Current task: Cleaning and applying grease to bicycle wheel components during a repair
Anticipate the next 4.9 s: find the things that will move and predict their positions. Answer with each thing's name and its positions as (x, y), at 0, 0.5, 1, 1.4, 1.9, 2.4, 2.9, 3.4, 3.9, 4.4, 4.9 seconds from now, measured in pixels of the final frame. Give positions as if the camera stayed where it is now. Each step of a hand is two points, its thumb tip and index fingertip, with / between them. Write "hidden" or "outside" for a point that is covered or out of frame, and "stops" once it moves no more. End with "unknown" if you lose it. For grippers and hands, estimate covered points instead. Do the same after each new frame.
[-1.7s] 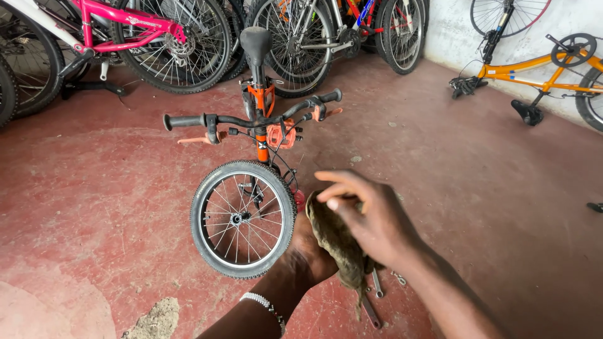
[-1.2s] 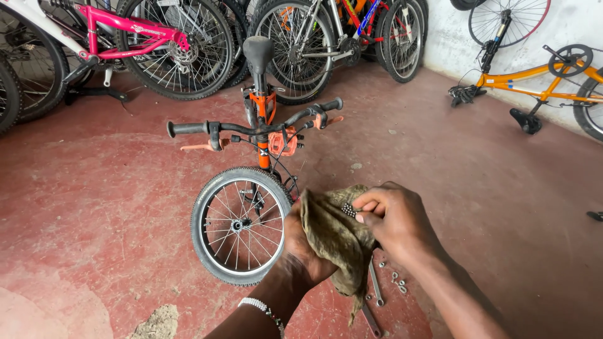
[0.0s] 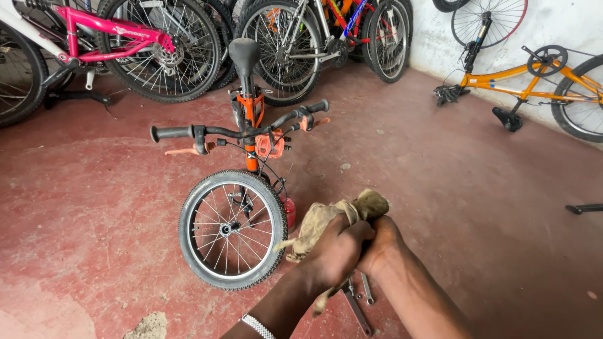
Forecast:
dark olive greasy rag: (325, 224) (333, 214) (352, 224) (457, 245) (471, 309) stops
pale cream cloth: hidden hidden hidden hidden hidden outside (315, 242) (268, 258) (295, 262) (332, 271) (311, 231)
left hand: (365, 230)/(376, 238) (323, 185)/(337, 188) (315, 235)/(317, 232) (347, 259)/(340, 262) (394, 298)/(392, 303) (387, 249)/(388, 255) (288, 218)/(287, 213) (305, 195)/(300, 190) (305, 193)/(298, 193) (335, 218)/(345, 226) (330, 196)/(344, 201)
right hand: (362, 213)/(353, 216) (362, 208)/(359, 220) (399, 193)/(407, 202) (528, 246)/(515, 248) unknown

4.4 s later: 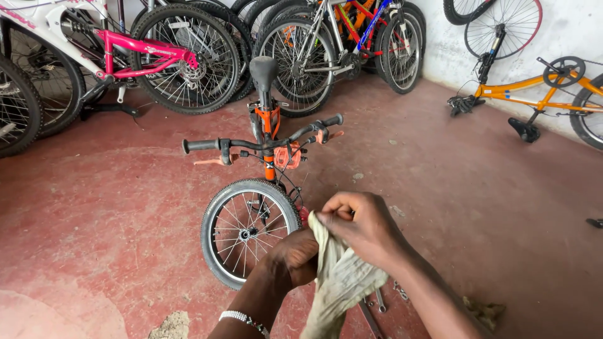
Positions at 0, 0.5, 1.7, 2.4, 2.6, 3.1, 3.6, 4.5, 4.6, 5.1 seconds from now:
pale cream cloth: (339, 275) (320, 238) (336, 272) (317, 280) (303, 306) (332, 316) (319, 322) (333, 297) (337, 300) (370, 277)
bunch of small steel ball bearings: hidden hidden hidden hidden hidden (325, 324) (312, 330) (332, 293) (336, 296) (353, 249)
left hand: (343, 226)/(352, 234) (339, 206)/(351, 211) (319, 222)/(334, 217) (312, 262)/(326, 257) (289, 309)/(301, 304) outside outside (282, 306)/(299, 297) (300, 288)/(322, 278) (333, 250)/(364, 238)
right hand: (325, 221)/(323, 220) (338, 211)/(339, 223) (336, 232)/(314, 225) (317, 256)/(322, 263) outside outside outside (348, 260)/(348, 253) (350, 267)/(342, 259) (374, 234)/(356, 228)

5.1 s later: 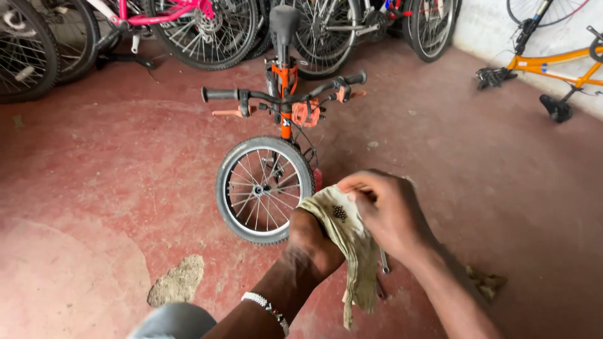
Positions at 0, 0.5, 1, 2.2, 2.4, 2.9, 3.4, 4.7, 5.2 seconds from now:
pale cream cloth: (351, 235) (353, 217) (356, 219) (358, 226) (359, 222) (349, 229) (353, 227) (371, 227) (372, 226)
left hand: (321, 214)/(349, 204) (342, 198)/(352, 192) (350, 179)/(363, 180) (323, 203)/(332, 201) (322, 207)/(331, 204) (332, 201)/(342, 196) (345, 198)/(358, 189) (346, 190)/(357, 198) (343, 206)/(359, 208)
right hand: (356, 198)/(340, 193) (384, 192)/(371, 211) (377, 177)/(361, 198) (380, 178)/(367, 193) (384, 179)/(378, 188) (377, 182)/(371, 198) (379, 179)/(373, 197) (386, 172)/(394, 182) (386, 176)/(391, 182)

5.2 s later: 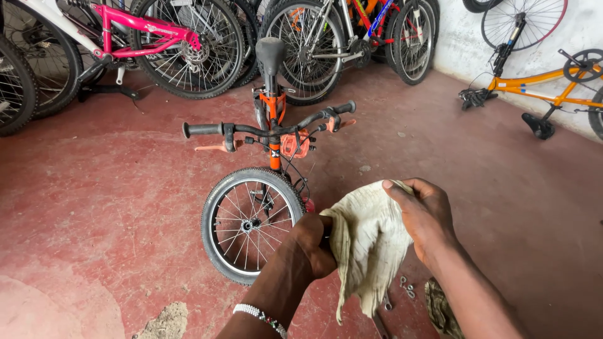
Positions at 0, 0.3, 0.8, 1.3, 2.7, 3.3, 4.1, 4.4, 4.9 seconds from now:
left hand: (338, 218)/(355, 220) (339, 223)/(345, 235) (342, 224)/(351, 226) (343, 211)/(346, 219) (340, 227)/(355, 222) (340, 216)/(357, 222) (344, 222)/(356, 231) (336, 211)/(346, 216) (333, 229)/(346, 231)
right hand: (384, 186)/(389, 192) (379, 190)/(385, 197) (375, 190)/(381, 196) (371, 192)/(377, 196) (384, 186)/(389, 189) (372, 192)/(374, 190) (376, 190)/(380, 191) stops

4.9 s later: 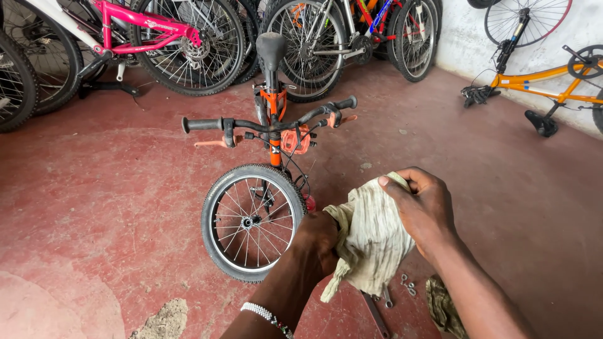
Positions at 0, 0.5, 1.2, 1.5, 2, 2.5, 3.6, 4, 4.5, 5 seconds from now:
pale cream cloth: (370, 235) (365, 243) (363, 237) (351, 238) (347, 196) (346, 197) (352, 229) (355, 235) (357, 241) (351, 242)
left hand: (334, 225)/(346, 227) (326, 212)/(341, 224) (320, 202)/(341, 205) (316, 198)/(345, 195) (319, 191)/(339, 191) (317, 191)/(346, 189) (317, 192)/(350, 190) (320, 192)/(357, 191) (325, 191)/(354, 193) (321, 191)/(343, 198)
right hand: (381, 184)/(384, 184) (369, 189)/(373, 191) (394, 193)/(396, 195) (381, 193)/(381, 187) (336, 232)/(334, 229) (323, 237)/(315, 233) (369, 210)/(362, 200) (373, 214)/(365, 202) (372, 225)/(365, 213) (356, 223)/(351, 205)

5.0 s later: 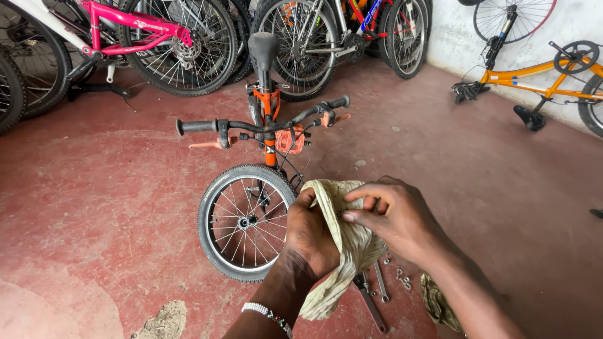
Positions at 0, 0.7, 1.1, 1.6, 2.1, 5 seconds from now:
pale cream cloth: (349, 237) (355, 234) (359, 232) (365, 245) (371, 253) (343, 278)
bunch of small steel ball bearings: (351, 210) (352, 209) (348, 213) (342, 231) (338, 245) (335, 282)
left hand: (318, 188)/(340, 194) (319, 190)/(348, 191) (317, 189)/(347, 191) (314, 200)/(345, 207) (310, 200)/(330, 216) (313, 310)/(314, 302)
right hand: (353, 219)/(348, 201) (366, 194)/(370, 188) (391, 179)/(396, 190) (396, 200)/(392, 210) (401, 203)/(404, 214) (341, 277)/(344, 260)

